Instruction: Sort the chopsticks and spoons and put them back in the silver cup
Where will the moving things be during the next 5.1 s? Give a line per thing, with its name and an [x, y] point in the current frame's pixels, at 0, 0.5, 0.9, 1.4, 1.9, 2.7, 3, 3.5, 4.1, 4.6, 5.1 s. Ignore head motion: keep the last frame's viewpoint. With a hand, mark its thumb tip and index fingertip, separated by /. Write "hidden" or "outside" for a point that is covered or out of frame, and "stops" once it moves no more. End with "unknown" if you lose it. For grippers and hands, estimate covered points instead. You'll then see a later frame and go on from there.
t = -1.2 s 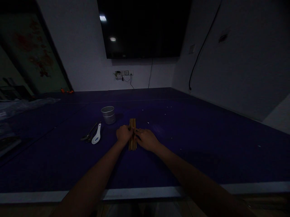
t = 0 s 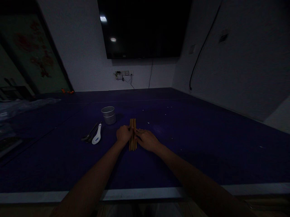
right hand: [136, 138]/[132, 133] [136, 138]/[132, 133] [135, 137]/[132, 134] [135, 137]/[132, 134] [135, 138]/[132, 136] [132, 140]/[131, 138] [129, 155]/[130, 142] [130, 154]/[130, 143] [131, 150]/[132, 143] [133, 151]/[132, 145] [134, 151]/[132, 146]

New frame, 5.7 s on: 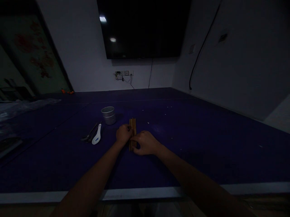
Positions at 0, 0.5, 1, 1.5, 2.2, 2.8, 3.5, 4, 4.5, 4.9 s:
left hand: [132, 129]/[131, 128] [131, 129]/[130, 128] [131, 130]/[131, 129] [132, 130]/[132, 130] [134, 130]/[132, 133] [131, 127]/[129, 131] [128, 133]/[126, 135] [131, 132]/[128, 135] [130, 129]/[127, 133] [130, 128]/[129, 129]
right hand: [133, 149]/[133, 146] [133, 151]/[131, 143] [133, 150]/[133, 145] [133, 151]/[133, 145] [133, 149]/[132, 145] [132, 146]/[130, 141] [135, 138]/[135, 137] [134, 139]/[133, 137] stops

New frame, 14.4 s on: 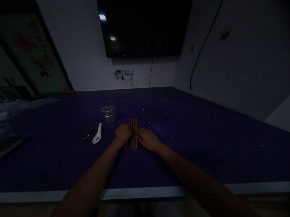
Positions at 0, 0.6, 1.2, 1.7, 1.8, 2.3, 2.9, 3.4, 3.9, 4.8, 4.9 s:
right hand: [137, 137]/[134, 132] [136, 137]/[133, 131] [136, 137]/[133, 132] [133, 140]/[132, 133] [133, 141]/[132, 133] [133, 141]/[132, 132] [136, 138]/[133, 133] stops

